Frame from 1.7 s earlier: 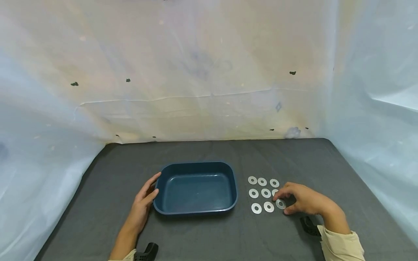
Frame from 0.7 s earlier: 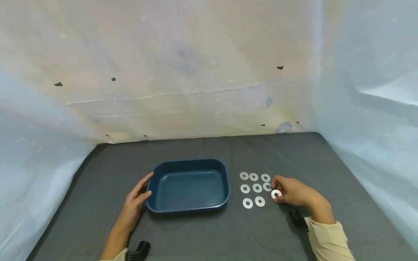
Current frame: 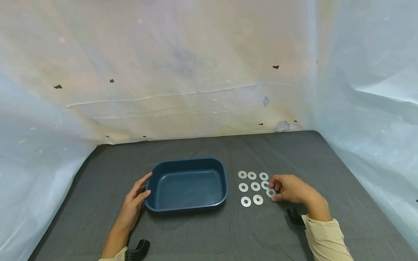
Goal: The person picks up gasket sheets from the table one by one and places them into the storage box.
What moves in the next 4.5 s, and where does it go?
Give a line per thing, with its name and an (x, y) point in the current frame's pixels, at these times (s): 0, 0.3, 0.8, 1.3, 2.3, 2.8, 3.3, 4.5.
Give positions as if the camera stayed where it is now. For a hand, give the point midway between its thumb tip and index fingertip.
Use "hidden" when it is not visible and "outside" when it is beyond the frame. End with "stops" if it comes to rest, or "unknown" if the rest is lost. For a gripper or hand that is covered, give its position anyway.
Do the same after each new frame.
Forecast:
silver ring gasket: (271, 193) (270, 193) (273, 191) (272, 194) (270, 196) (270, 189) (267, 180) (263, 176)
right hand: (269, 197) (270, 197) (269, 194) (271, 197) (268, 200) (267, 192) (265, 183) (260, 180)

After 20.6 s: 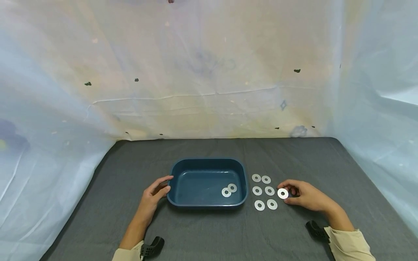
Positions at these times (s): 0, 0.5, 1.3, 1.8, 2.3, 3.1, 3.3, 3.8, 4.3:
silver ring gasket: (283, 194) (282, 193) (283, 193) (283, 193) (283, 193) (281, 192) (280, 191) (278, 189) (278, 187)

